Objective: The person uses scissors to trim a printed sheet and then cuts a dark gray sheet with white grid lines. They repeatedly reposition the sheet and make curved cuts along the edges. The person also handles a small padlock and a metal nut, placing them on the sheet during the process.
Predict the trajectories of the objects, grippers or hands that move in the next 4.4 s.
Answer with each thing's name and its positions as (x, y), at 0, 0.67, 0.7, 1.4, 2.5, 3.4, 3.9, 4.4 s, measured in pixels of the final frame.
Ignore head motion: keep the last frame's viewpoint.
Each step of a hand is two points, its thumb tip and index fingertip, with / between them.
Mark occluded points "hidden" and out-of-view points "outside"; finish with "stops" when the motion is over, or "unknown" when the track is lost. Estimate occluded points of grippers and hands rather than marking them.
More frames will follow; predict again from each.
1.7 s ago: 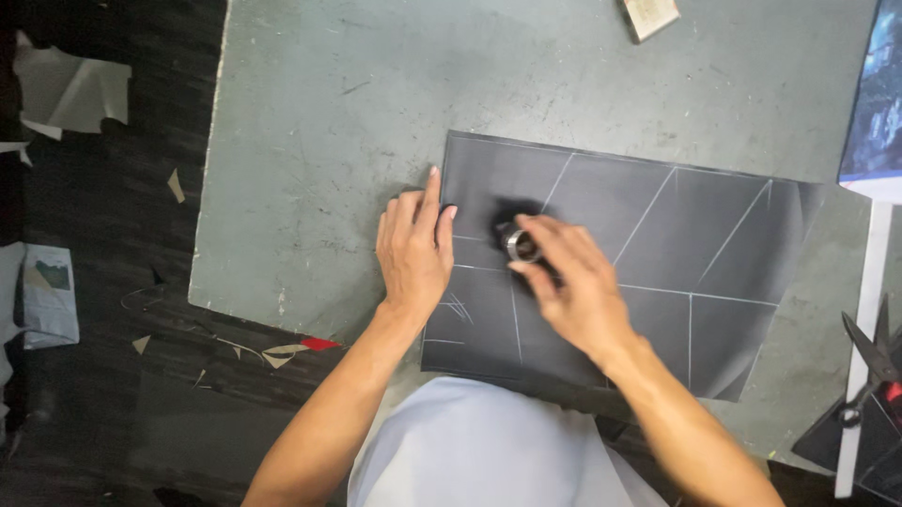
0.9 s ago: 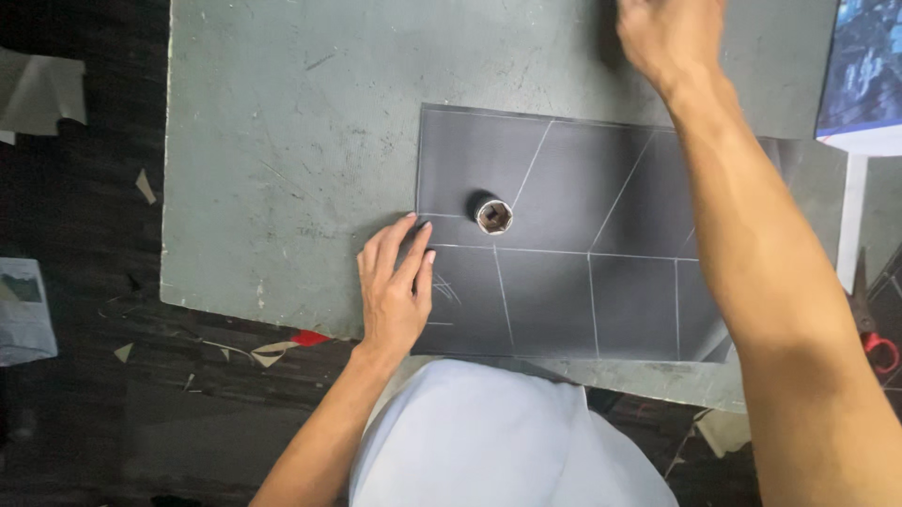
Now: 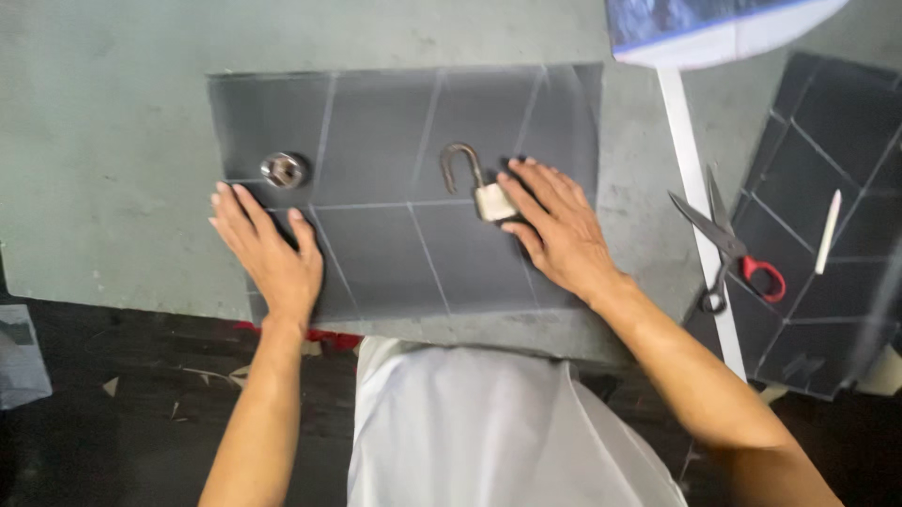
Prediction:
left hand: (293, 214)/(233, 185) (502, 235)/(494, 191) (527, 236)/(528, 194) (589, 233)/(602, 192) (535, 272)/(561, 242) (255, 210)/(231, 194) (239, 195)/(216, 191) (234, 194)/(217, 191)
right hand: (507, 229)/(501, 181) (679, 273)/(692, 248) (670, 276)/(684, 250) (598, 308)/(609, 264) (591, 273)/(615, 226) (564, 263)/(586, 214) stops

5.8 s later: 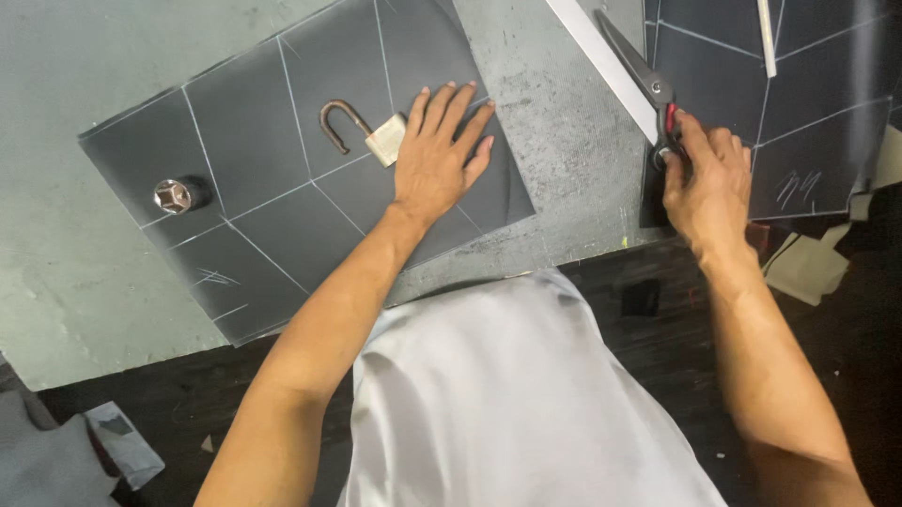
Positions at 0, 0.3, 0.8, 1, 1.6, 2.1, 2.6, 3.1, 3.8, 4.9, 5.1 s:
scissors with red and black handles: (661, 96) (664, 107) (567, 241) (526, 311) (499, 287) (500, 288) (506, 272) (511, 258) (518, 238) (528, 213) (530, 212)
left hand: (489, 138)/(489, 101) (488, 139)/(487, 100) (459, 93)/(444, 49) (490, 162)/(486, 125) (508, 182)/(505, 151) (507, 183)/(504, 149) (500, 172)/(502, 150) (496, 165)/(500, 139) (493, 161)/(494, 127) (486, 154)/(491, 122) (487, 154)/(491, 121)
right hand: (673, 158)/(684, 117) (681, 164)/(687, 101) (552, 306)/(559, 283) (504, 374)/(508, 342) (462, 339)/(480, 316) (464, 334)/(483, 315) (472, 318)/(491, 304) (482, 306)/(496, 290) (492, 287)/(507, 278) (506, 266)/(531, 261) (510, 264)/(540, 261)

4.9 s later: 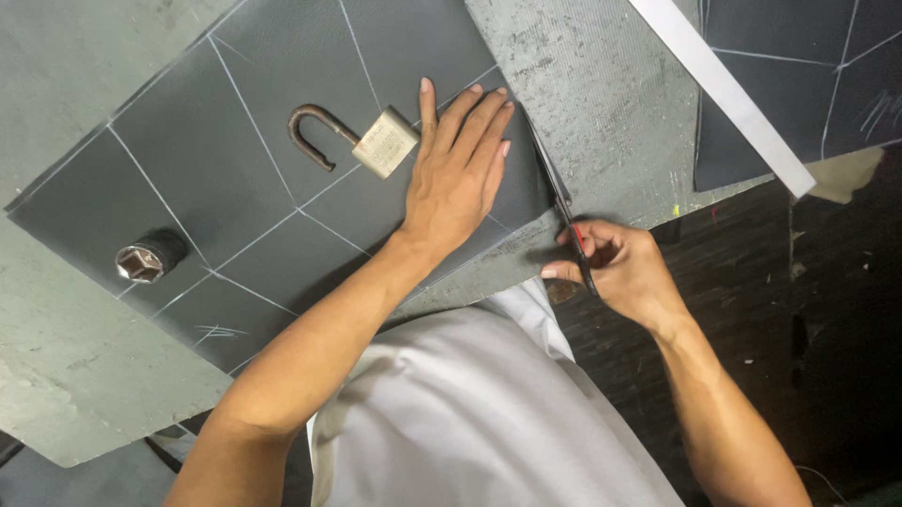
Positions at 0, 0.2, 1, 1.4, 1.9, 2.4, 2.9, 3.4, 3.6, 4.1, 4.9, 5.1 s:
scissors with red and black handles: (562, 204) (565, 202) (564, 197) (563, 202) (564, 202) (562, 194) (554, 142) (535, 106) (534, 103) (538, 94) (523, 54) (522, 46)
left hand: (505, 146)/(506, 103) (506, 145)/(506, 103) (507, 144)/(508, 100) (508, 149)/(510, 104) (507, 150)/(511, 106) (508, 148)/(510, 102) (462, 28)/outside (454, 26)/outside (441, 26)/outside (439, 23)/outside (436, 15)/outside (438, 14)/outside
right hand: (546, 272)/(573, 260) (550, 268)/(585, 260) (556, 266)/(566, 248) (556, 270)/(566, 249) (556, 270)/(567, 252) (557, 264)/(566, 245) (555, 215)/(561, 196) (533, 184)/(545, 162) (532, 182)/(545, 160) (540, 175)/(551, 152) (535, 136)/(548, 114) (538, 131)/(548, 108)

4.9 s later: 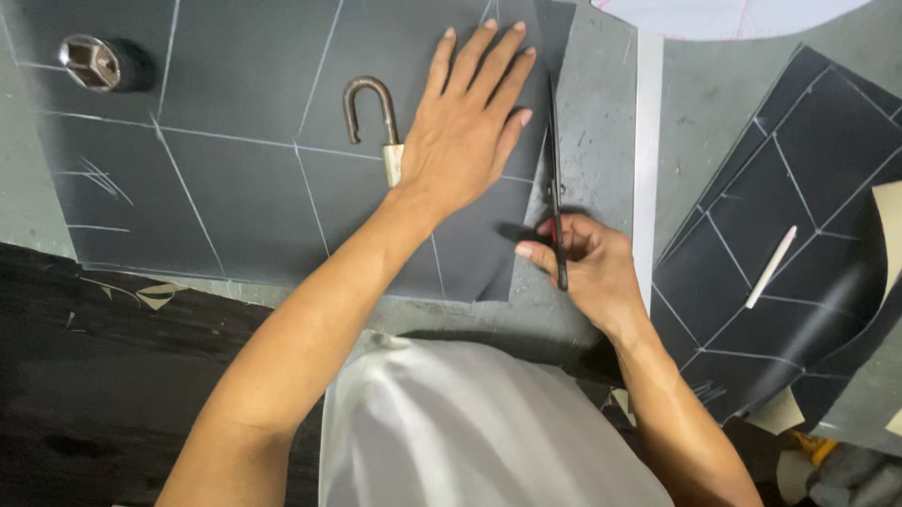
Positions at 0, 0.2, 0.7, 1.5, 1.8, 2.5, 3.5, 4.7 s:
scissors with red and black handles: (555, 189) (559, 184) (565, 163) (572, 126) (574, 122) (648, 218) (566, 325) (547, 311)
left hand: (526, 115)/(528, 47) (528, 115)/(529, 47) (529, 115)/(525, 41) (532, 112)/(525, 33) (532, 114)/(526, 34) (565, 86)/outside (403, 374)/(400, 351) (430, 331)/(436, 303)
right hand: (521, 248)/(538, 239) (526, 247)/(542, 236) (538, 229)/(551, 216) (551, 199)/(566, 185) (552, 196)/(566, 179) (614, 272)/(623, 249) (606, 387)/(596, 357) (589, 372)/(583, 342)

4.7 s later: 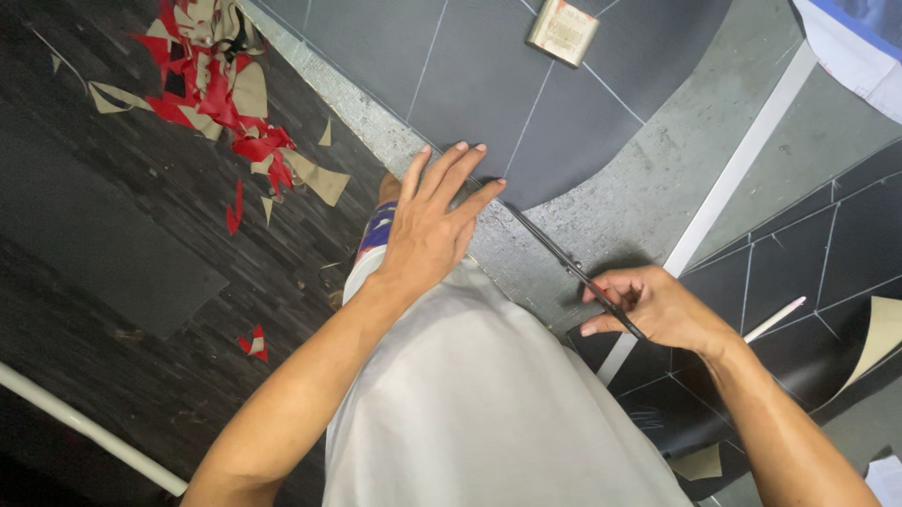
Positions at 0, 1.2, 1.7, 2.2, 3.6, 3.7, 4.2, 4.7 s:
scissors with red and black handles: (571, 263) (553, 253) (541, 239) (546, 239) (498, 207) (489, 196) (452, 169) (403, 129)
thin dark gray offcut strip: hidden hidden hidden hidden (461, 193) (462, 192) (446, 185) (425, 166)
left hand: (469, 212)/(500, 181) (468, 204)/(482, 166) (468, 204)/(457, 143) (496, 204)/(495, 201) (482, 223)/(486, 227) (481, 225)/(485, 230) (476, 235)/(478, 236) (471, 243)/(474, 245)
right hand: (586, 333)/(588, 308) (566, 319)/(571, 296) (554, 306)/(560, 284) (568, 308)/(569, 286) (509, 273)/(515, 250) (502, 265)/(508, 240) (463, 234)/(473, 213) (414, 196)/(427, 179)

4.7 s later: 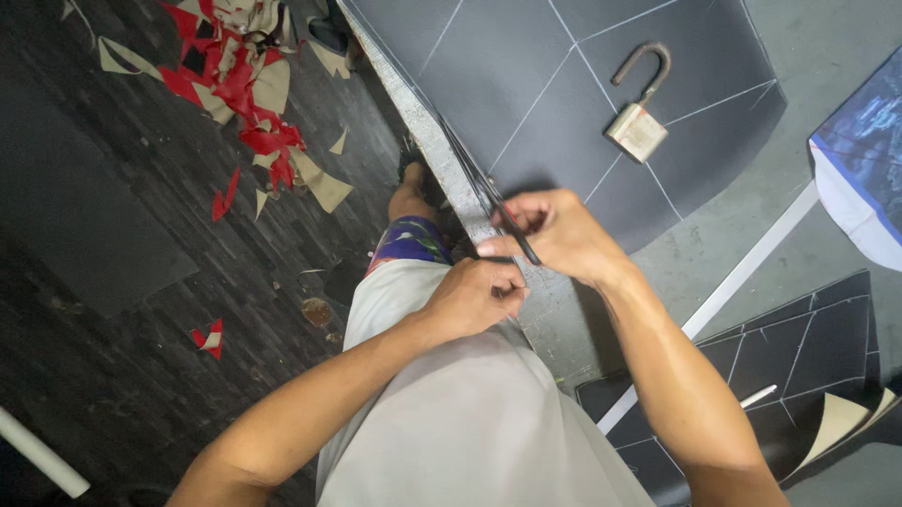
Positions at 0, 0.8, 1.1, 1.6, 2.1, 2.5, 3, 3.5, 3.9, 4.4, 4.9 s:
scissors with red and black handles: (488, 187) (436, 135) (409, 98) (382, 63) (382, 84) (741, 162) (813, 217) (796, 183) (787, 188) stops
thin dark gray offcut strip: (488, 218) (495, 242) (495, 235) (490, 226) (504, 265) hidden hidden hidden hidden hidden hidden
left hand: (519, 297)/(520, 299) (516, 300)/(513, 299) (515, 300)/(512, 300) (513, 299)/(511, 300) (488, 277)/(485, 276) (149, 1)/(147, 42) (746, 145)/(786, 76) (731, 169)/(802, 68) (727, 175)/(791, 62) stops
right hand: (488, 249)/(497, 234) (434, 194)/(449, 181) (412, 164)/(430, 154) (381, 130)/(401, 122) (386, 144)/(409, 130) (700, 216)/(708, 207) (808, 276)/(805, 259) (812, 245)/(797, 220) (803, 247)/(798, 226) (799, 256)/(790, 228) (798, 251)/(787, 225)

